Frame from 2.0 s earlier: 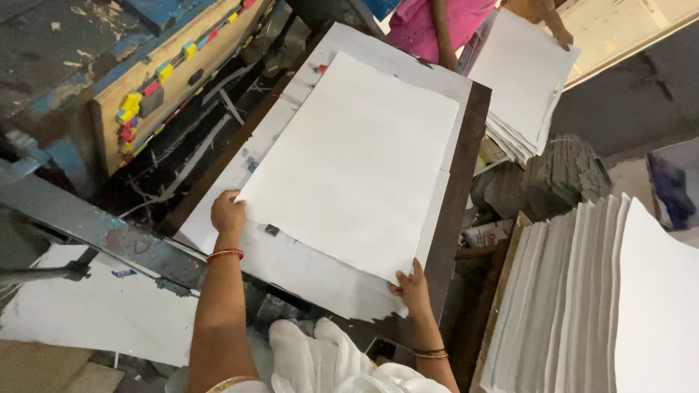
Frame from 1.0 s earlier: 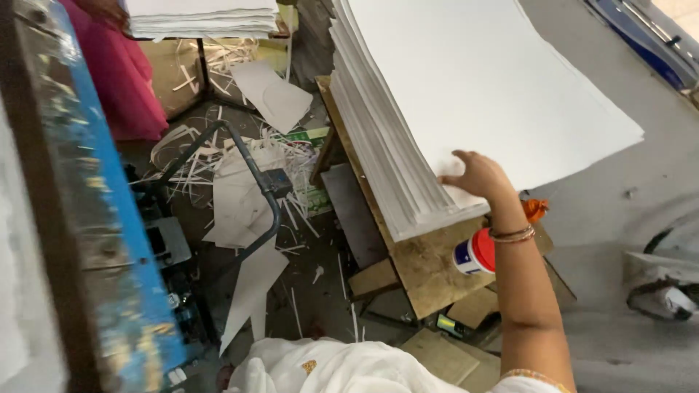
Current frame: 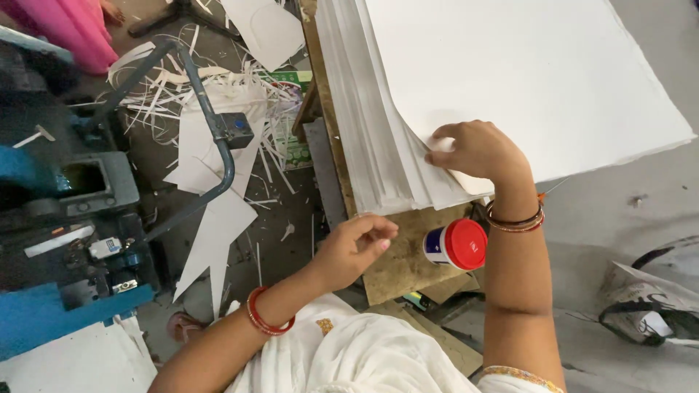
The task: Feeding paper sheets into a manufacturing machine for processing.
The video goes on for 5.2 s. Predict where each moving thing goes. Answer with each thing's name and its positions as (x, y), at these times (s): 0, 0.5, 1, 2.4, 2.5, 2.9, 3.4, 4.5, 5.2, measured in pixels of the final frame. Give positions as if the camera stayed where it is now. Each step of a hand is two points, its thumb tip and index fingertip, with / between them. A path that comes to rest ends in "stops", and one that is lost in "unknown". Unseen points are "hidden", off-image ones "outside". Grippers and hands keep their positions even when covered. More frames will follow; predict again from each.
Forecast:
white paper sheet: (519, 71) (533, 69) (499, 62) (68, 85) (65, 93) (49, 86) stops
white paper sheet: hidden hidden outside outside outside outside outside (527, 44) (538, 29)
left hand: (384, 240)/(390, 229) (434, 213)/(439, 189) (388, 180)/(389, 158) (19, 233)/(11, 240) (19, 239)/(7, 246) outside unknown
right hand: (430, 159)/(437, 142) (433, 161)/(443, 148) (565, 171)/(556, 159) (212, 162)/(224, 130) (209, 165)/(222, 131) (294, 144)/(299, 121) (434, 141)/(453, 107) (438, 151)/(442, 130) (470, 115)/(469, 110)

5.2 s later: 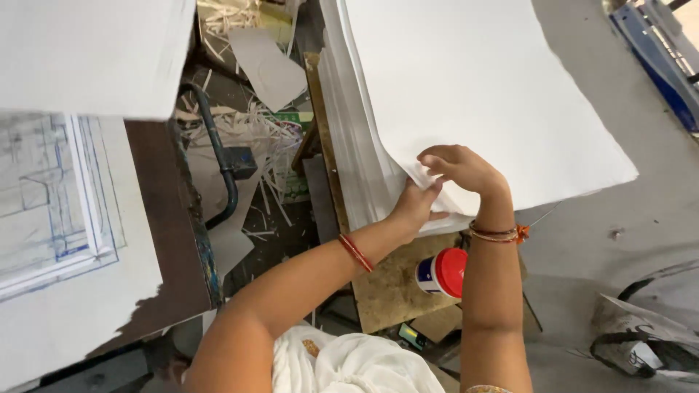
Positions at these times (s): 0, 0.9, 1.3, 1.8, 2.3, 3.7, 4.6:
white paper sheet: (470, 93) (458, 114) (476, 116) (480, 117) (476, 113) (408, 140) (56, 133)
left hand: (435, 181)/(429, 175) (398, 203)/(379, 164) (381, 196)/(381, 177) (381, 196)/(383, 183) (380, 192)/(383, 183) (328, 258)/(323, 235) outside
right hand: (428, 163)/(429, 157) (583, 208)/(612, 193) (502, 197)/(520, 179) (403, 228)/(392, 196) (405, 215)/(391, 190) (514, 233)/(539, 229) (187, 193)/(190, 173)

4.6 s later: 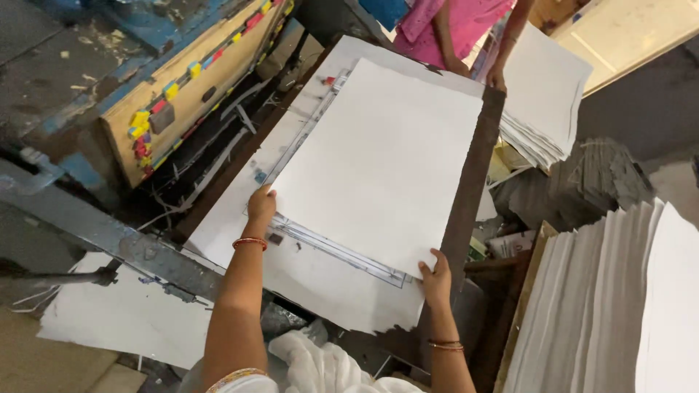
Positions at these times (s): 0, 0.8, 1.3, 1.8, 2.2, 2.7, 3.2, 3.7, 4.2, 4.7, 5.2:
white paper sheet: (377, 166) (520, 86) stops
white paper sheet: (675, 306) (675, 306) (675, 306) (675, 306) outside outside outside outside outside outside outside
left hand: (275, 189)/(275, 182) (235, 178)/(219, 157) unknown
right hand: (422, 262)/(432, 250) outside/(400, 381) outside outside outside/(613, 369) outside/(613, 367) outside/(605, 378) outside/(598, 372) outside/(586, 377) outside/(622, 382) (616, 392)/(641, 376)

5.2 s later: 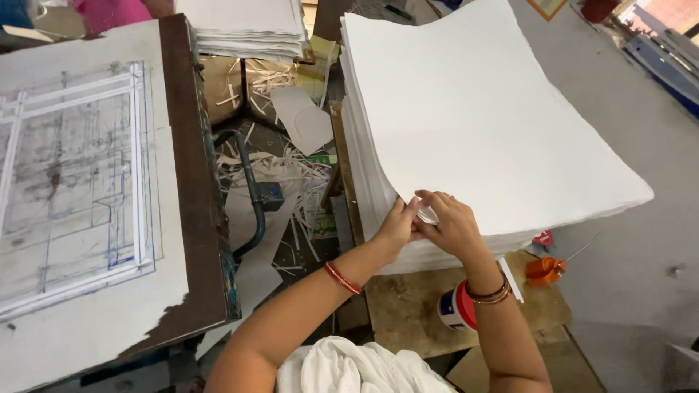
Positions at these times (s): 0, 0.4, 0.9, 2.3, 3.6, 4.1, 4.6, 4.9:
white paper sheet: (475, 126) (475, 119) (457, 113) (392, 156) (101, 152) (107, 143) (86, 132) (11, 134)
left hand: (414, 199)/(418, 205) (413, 212)/(411, 192) (418, 216)/(403, 186) (322, 258)/(305, 229) (42, 259)/(37, 262) (21, 226)/(14, 231) outside outside
right hand: (416, 218)/(420, 191) (430, 229)/(409, 205) (433, 224)/(413, 205) (486, 235)/(501, 218) (211, 203)/(223, 185) (229, 194)/(236, 178) (217, 191)/(223, 169) (216, 243)/(224, 226)

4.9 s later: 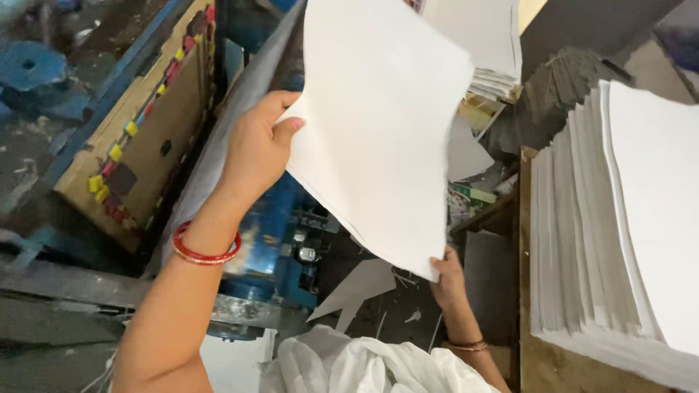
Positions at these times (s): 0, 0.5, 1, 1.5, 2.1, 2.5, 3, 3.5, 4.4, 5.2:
white paper sheet: (380, 131) (370, 241) (403, 134) (413, 203) (366, 111) (345, 148) (339, 154) (336, 161) hidden hidden
white paper sheet: (661, 207) (661, 207) (661, 207) (661, 207) (661, 207) (661, 207) (661, 207) (661, 207) (661, 207) outside
left hand: (302, 119)/(301, 101) (387, 197)/(387, 198) (395, 88)/(394, 65) (401, 148)/(398, 143) (258, 102)/(249, 98) (268, 212)/(262, 215) (265, 220)/(260, 223) (263, 227)/(258, 231) unknown
right hand: (432, 258)/(436, 244) (383, 307)/(375, 306) (475, 256)/(472, 246) (419, 286)/(410, 280) (441, 210)/(441, 204) (418, 215)/(429, 202) (408, 223)/(424, 204) (416, 232)/(433, 211) (679, 264)/(692, 251) (626, 290)/(638, 275)

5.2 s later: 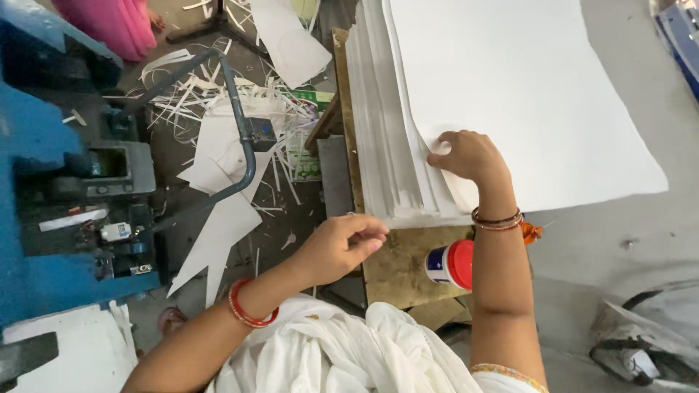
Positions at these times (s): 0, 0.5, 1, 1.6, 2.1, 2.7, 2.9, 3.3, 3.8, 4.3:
white paper sheet: (513, 98) (515, 102) (521, 100) (537, 94) (467, 107) (442, 122) (452, 116) (449, 104) (419, 86) outside
left hand: (376, 243)/(383, 233) (405, 225)/(412, 215) (446, 186)/(435, 175) (443, 181)/(421, 158) (327, 182)/(330, 155) (313, 198)/(314, 185) (314, 192)/(310, 170) (282, 139)/(282, 119) (258, 32)/(262, 32) outside
right hand: (431, 160)/(441, 142) (437, 162)/(442, 147) (438, 159)/(441, 152) (419, 211)/(443, 165) unknown

